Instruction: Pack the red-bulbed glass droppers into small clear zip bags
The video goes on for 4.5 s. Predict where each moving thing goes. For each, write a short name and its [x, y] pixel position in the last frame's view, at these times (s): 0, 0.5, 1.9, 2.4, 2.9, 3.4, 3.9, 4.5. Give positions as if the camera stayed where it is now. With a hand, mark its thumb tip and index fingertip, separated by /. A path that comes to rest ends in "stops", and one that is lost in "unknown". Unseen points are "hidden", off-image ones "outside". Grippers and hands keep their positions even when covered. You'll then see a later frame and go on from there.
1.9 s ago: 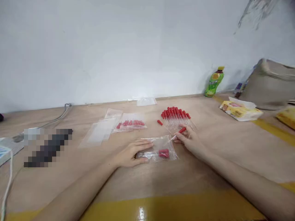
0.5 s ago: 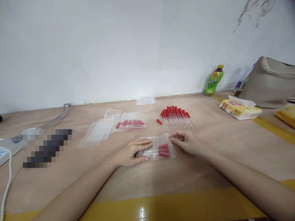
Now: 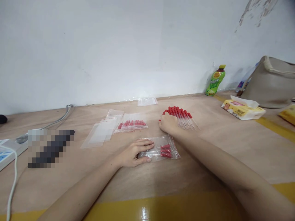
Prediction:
red-bulbed glass dropper: [164, 126] [183, 129] [160, 144] [157, 145] [157, 145] [157, 145] hidden hidden
red-bulbed glass dropper: hidden hidden [193, 121] [193, 121] [187, 125] [176, 132] [167, 140] [159, 142]
right hand: [159, 121]/[161, 121] [187, 120]/[191, 115] [169, 141]/[167, 144] [192, 120]/[195, 117] [185, 122]/[190, 109] [179, 127]/[183, 127] [173, 143]/[170, 139] [165, 138]/[170, 138]

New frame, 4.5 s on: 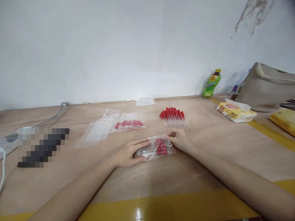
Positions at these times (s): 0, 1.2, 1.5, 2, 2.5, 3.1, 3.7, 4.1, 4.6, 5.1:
clear zip bag: [156, 147] [153, 113] [142, 120] stops
clear zip bag: [91, 134] [91, 134] [91, 134] [88, 137] [89, 135] [146, 141] [147, 141] stops
red-bulbed glass dropper: hidden hidden hidden hidden hidden hidden [164, 119] [163, 115] [174, 128] [162, 136]
left hand: [146, 160]/[152, 142] [145, 151]/[149, 140] [146, 152]/[149, 141] [109, 125]/[102, 121] [99, 130]/[97, 131] [148, 150]/[151, 138] [149, 152]/[152, 139] [149, 151]/[152, 141] [142, 146]/[148, 140] [144, 149]/[148, 137]
right hand: [162, 139]/[167, 139] [160, 113]/[159, 112] [146, 119]/[146, 119] [161, 137]/[165, 140] [164, 148]/[156, 141] [166, 143]/[160, 142] [163, 116]/[166, 118] [162, 114]/[164, 117] [171, 128]/[179, 118] [170, 135]/[169, 133]

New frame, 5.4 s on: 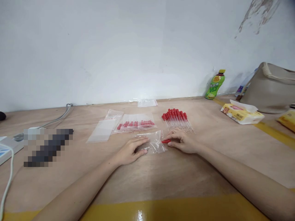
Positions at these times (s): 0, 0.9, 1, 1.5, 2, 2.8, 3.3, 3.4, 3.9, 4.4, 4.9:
clear zip bag: [150, 142] [151, 143] [151, 143] [152, 143] [151, 144] [151, 144] [152, 145] [152, 145] [152, 146] [154, 146] [156, 146]
red-bulbed glass dropper: [160, 142] [156, 146] [156, 146] [155, 147] [154, 149] [154, 148] [156, 148] [156, 148] [152, 151] [156, 152] [156, 152]
left hand: [147, 151]/[151, 139] [150, 152]/[154, 142] [150, 152]/[154, 142] [149, 151]/[154, 142] [151, 153]/[154, 142] [145, 148]/[144, 148] [147, 153]/[148, 144] [147, 154]/[149, 142] [147, 155]/[150, 142] [145, 149]/[146, 149] [147, 156]/[152, 145]
right hand: [169, 144]/[165, 142] [163, 144]/[162, 146] [162, 145]/[162, 145] [167, 139]/[166, 140] [160, 150]/[158, 151] [165, 148]/[157, 138] [167, 145]/[165, 145] [166, 147]/[165, 146] [164, 152]/[162, 153] [173, 114]/[173, 114] [169, 108]/[169, 108]

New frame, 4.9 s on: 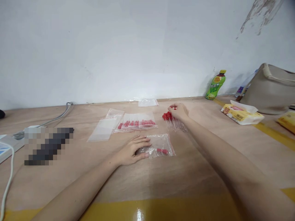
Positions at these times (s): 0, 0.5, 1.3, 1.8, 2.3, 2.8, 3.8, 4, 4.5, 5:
red-bulbed glass dropper: [174, 115] [178, 134] [159, 148] [159, 150] stops
red-bulbed glass dropper: hidden hidden hidden hidden [178, 115] [178, 115] [164, 146] [158, 148] stops
right hand: [170, 108]/[170, 108] [184, 126]/[185, 127] [168, 148]/[164, 148] [174, 151]/[169, 144] [174, 110]/[173, 108] [175, 107]/[174, 106] [172, 145]/[169, 145] [170, 148]/[166, 145] [179, 114]/[178, 113] [175, 103]/[177, 105]

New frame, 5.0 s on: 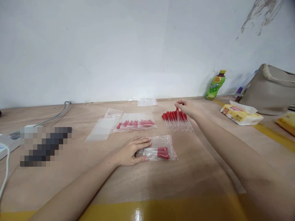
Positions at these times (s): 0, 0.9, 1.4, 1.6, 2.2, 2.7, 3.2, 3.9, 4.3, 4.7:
clear zip bag: [158, 149] [157, 148] [157, 148] [157, 148] [158, 148] [157, 148] [157, 147] [157, 148] [157, 147] [169, 131]
red-bulbed glass dropper: [178, 115] [165, 144] [156, 145] [156, 145] [156, 145] [156, 145] [156, 145] hidden hidden hidden
red-bulbed glass dropper: hidden hidden hidden [184, 119] [182, 115] [178, 135] [170, 139] [157, 143] hidden hidden
right hand: [174, 103]/[176, 105] [173, 144]/[173, 143] [172, 134]/[170, 136] [180, 114]/[179, 113] [182, 106]/[184, 106] [185, 127]/[186, 129] [176, 138]/[177, 137] [166, 140]/[167, 142] [164, 141]/[165, 143] [177, 122]/[175, 123]

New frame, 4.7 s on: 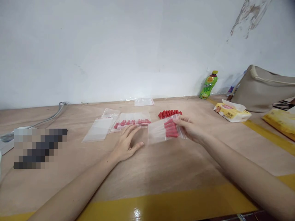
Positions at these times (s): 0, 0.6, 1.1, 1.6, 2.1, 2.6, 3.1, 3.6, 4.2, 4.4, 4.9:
clear zip bag: [165, 129] [148, 119] stops
clear zip bag: [96, 130] [95, 130] [97, 128] [156, 147] [156, 147] [157, 147] [156, 146] [156, 145] [156, 146] [156, 145] [158, 146]
red-bulbed glass dropper: hidden hidden hidden [173, 115] [171, 115] [178, 135] [168, 147] [165, 144] [160, 149] [159, 150] [157, 153]
left hand: [142, 143]/[142, 127] [107, 128]/[97, 127] [106, 122]/[106, 119] [151, 163]/[156, 146] [149, 156]/[155, 144] [148, 156]/[154, 143] unknown
right hand: [172, 120]/[171, 122] [151, 118]/[153, 121] [172, 117]/[174, 121] [169, 110]/[168, 110] [169, 106]/[169, 107] [184, 123]/[186, 124] [177, 146]/[178, 143] [172, 144]/[174, 141] [168, 146]/[170, 152] [167, 146]/[169, 148] [171, 133]/[172, 132]

